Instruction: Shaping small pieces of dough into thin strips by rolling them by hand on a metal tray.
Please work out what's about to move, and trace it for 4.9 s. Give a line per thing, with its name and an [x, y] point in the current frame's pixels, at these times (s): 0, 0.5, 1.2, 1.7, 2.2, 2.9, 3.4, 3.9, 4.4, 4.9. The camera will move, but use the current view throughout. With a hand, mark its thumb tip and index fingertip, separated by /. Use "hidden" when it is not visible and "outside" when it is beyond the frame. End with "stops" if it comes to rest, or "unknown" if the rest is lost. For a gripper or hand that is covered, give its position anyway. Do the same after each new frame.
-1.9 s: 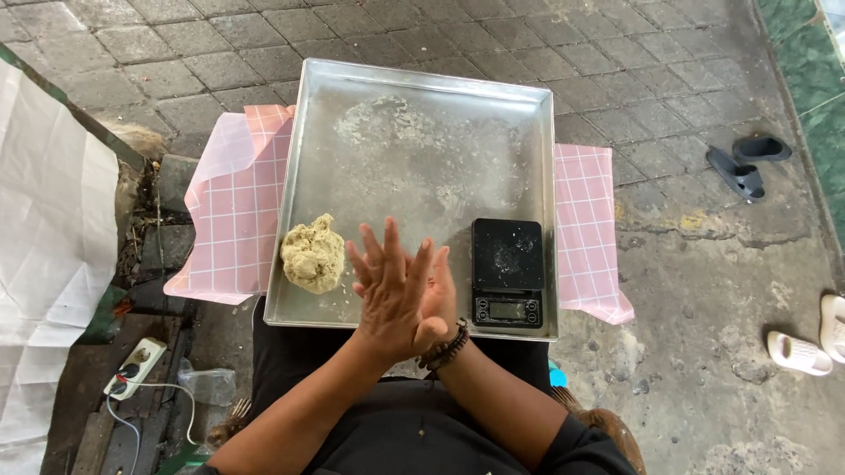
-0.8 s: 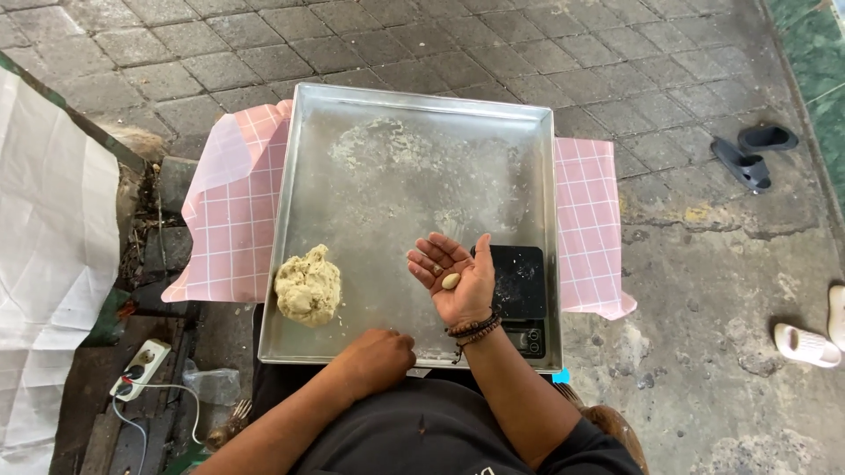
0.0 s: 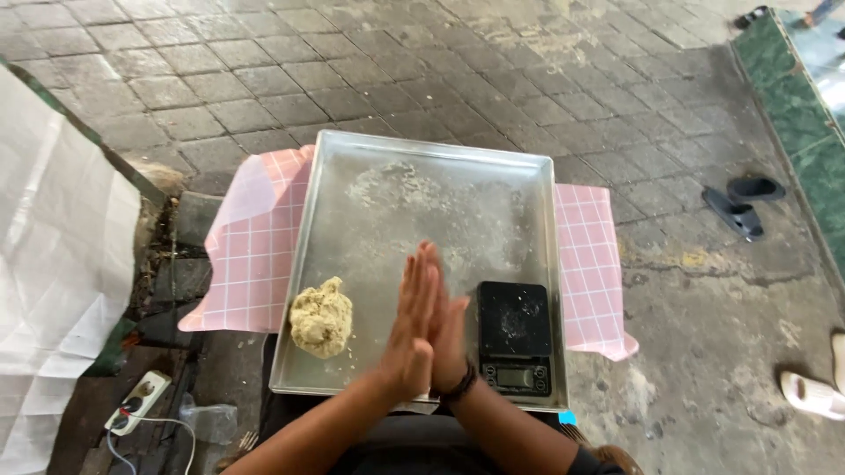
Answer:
left hand: [420, 345]/[428, 272] [384, 316]/[391, 242] [396, 321]/[401, 246] [436, 357]/[443, 279] [405, 324]/[413, 254] [395, 328]/[396, 260] [411, 333]/[404, 260] [416, 323]/[392, 266] [416, 350]/[408, 270] [404, 345]/[412, 269]
right hand: [478, 293]/[437, 255] [441, 328]/[404, 275] [442, 324]/[406, 278] [474, 286]/[446, 239] unknown

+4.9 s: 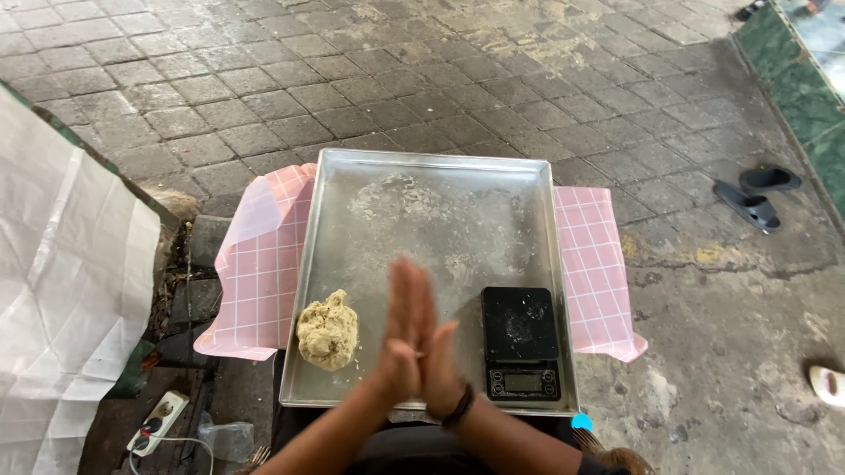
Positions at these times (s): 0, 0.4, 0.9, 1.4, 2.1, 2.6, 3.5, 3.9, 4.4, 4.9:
left hand: [398, 350]/[403, 276] [381, 331]/[388, 254] [427, 379]/[438, 298] [380, 338]/[393, 259] [390, 338]/[398, 261] [417, 376]/[434, 291] [389, 333]/[392, 262] [384, 329]/[395, 258] [406, 349]/[420, 278] [387, 327]/[394, 261]
right hand: [479, 286]/[460, 241] [472, 311]/[454, 264] [485, 278]/[466, 234] [463, 315]/[447, 265] [453, 323]/[437, 270] [464, 299]/[447, 251] [465, 300]/[447, 253] [461, 298]/[444, 253] [464, 295]/[449, 255] [455, 297]/[438, 254]

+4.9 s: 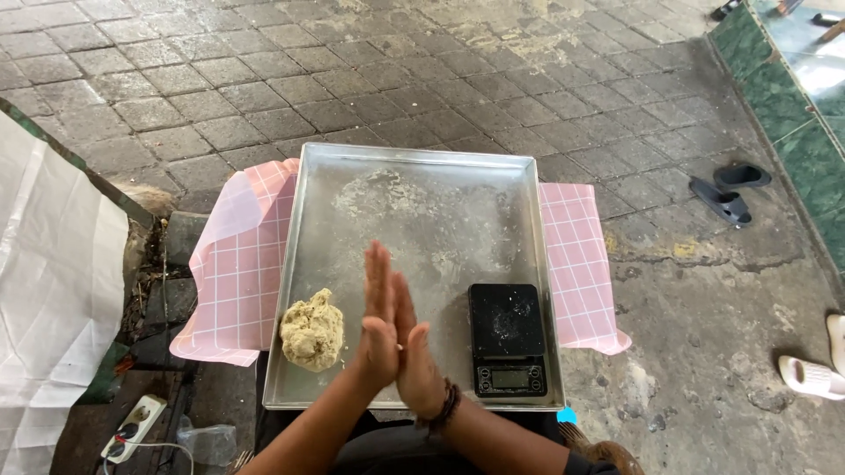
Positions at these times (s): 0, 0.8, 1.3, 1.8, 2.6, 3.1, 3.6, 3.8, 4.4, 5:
small dough piece: [400, 347] [406, 347] [413, 323] [419, 304] [406, 311] [417, 316] [413, 307] [411, 302] [413, 292] [414, 283]
left hand: [378, 329]/[384, 262] [380, 339]/[387, 271] [400, 352]/[417, 282] [400, 308]/[396, 277] [402, 308]/[400, 297] [383, 329]/[397, 314] [408, 345]/[404, 305] [402, 323]/[399, 284] [404, 324]/[406, 275] [396, 285]/[396, 287]
right hand: [445, 297]/[428, 253] [434, 321]/[411, 277] [436, 300]/[414, 257] [434, 277]/[430, 257] [408, 315]/[406, 308] [436, 313]/[432, 302] [413, 350]/[415, 309] [412, 335]/[422, 285] [402, 313]/[419, 275] [428, 286]/[425, 285]

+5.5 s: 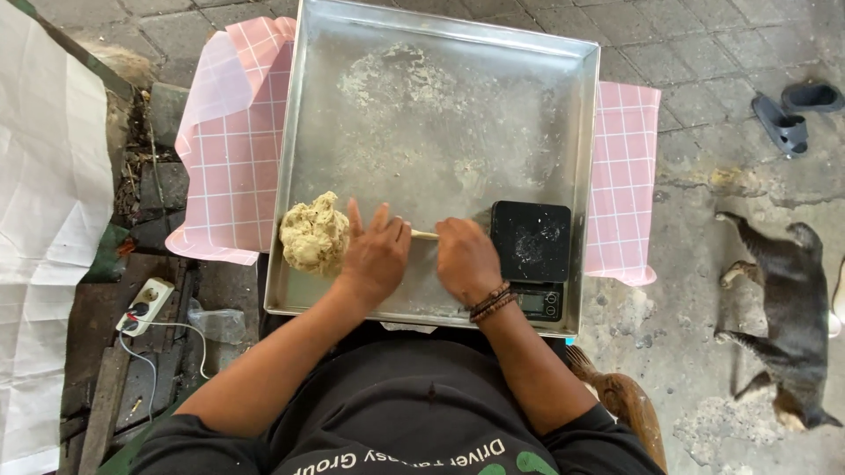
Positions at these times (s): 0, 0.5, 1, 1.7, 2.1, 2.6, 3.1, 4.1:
small dough piece: [424, 235] hidden hidden hidden hidden hidden [425, 183] hidden
left hand: [400, 238]/[408, 228] [415, 255]/[418, 201] [430, 269]/[420, 216] [412, 274]/[415, 229] [404, 251]/[415, 188] [409, 244]/[419, 188] [408, 193]/[417, 166] [416, 286]/[410, 239]
right hand: [442, 240]/[439, 240] [415, 253]/[430, 201] [431, 241]/[422, 212] [417, 268]/[420, 225] [408, 236]/[427, 184] [418, 228]/[426, 187] [432, 193]/[437, 163] [421, 288]/[419, 240]

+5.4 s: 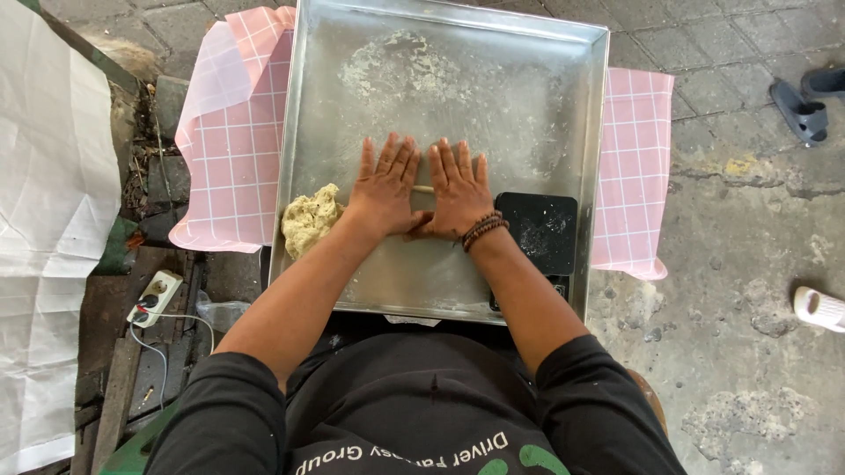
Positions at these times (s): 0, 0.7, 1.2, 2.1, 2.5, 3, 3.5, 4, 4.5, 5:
small dough piece: [422, 190] [422, 232] hidden hidden [430, 193] [431, 186] [432, 179] [427, 225] [425, 210] hidden
left hand: [425, 217]/[415, 152] [396, 231]/[399, 226] [411, 262]/[421, 223] [409, 244]/[424, 195] [413, 222]/[419, 168] [418, 198]/[426, 148] [413, 180]/[412, 178] [411, 243]/[417, 221] [423, 254]/[419, 198] [420, 243]/[426, 199]
right hand: [422, 234]/[431, 148] [437, 232]/[437, 226] [428, 278]/[428, 230] [416, 255]/[429, 205] [422, 222]/[443, 176] [422, 200]/[438, 149] [448, 185]/[448, 183] [438, 248]/[436, 227] [427, 264]/[431, 205] [426, 271]/[429, 199]

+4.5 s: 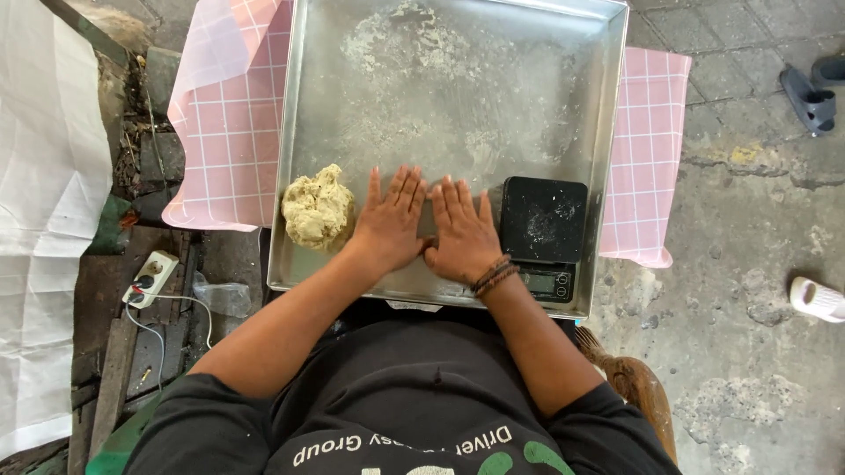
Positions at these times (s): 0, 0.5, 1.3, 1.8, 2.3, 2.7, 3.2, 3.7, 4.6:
small dough piece: [429, 195] hidden hidden [438, 151] [429, 190] [429, 221] [428, 217] [433, 204] [432, 181]
left hand: [426, 241]/[422, 183] [424, 230]/[430, 184] [434, 195]/[432, 145] [420, 155]/[420, 143] [407, 208]/[416, 198] [405, 218]/[409, 214] [413, 253]/[426, 219] [426, 253]/[424, 192] [427, 236]/[430, 181]
right hand: [430, 251]/[435, 190] [429, 259]/[433, 184] [441, 215]/[442, 146] [450, 164]/[451, 147] [442, 197]/[431, 180] [441, 227]/[450, 227] [426, 277]/[432, 224] [440, 251]/[444, 193] [430, 226]/[435, 181]

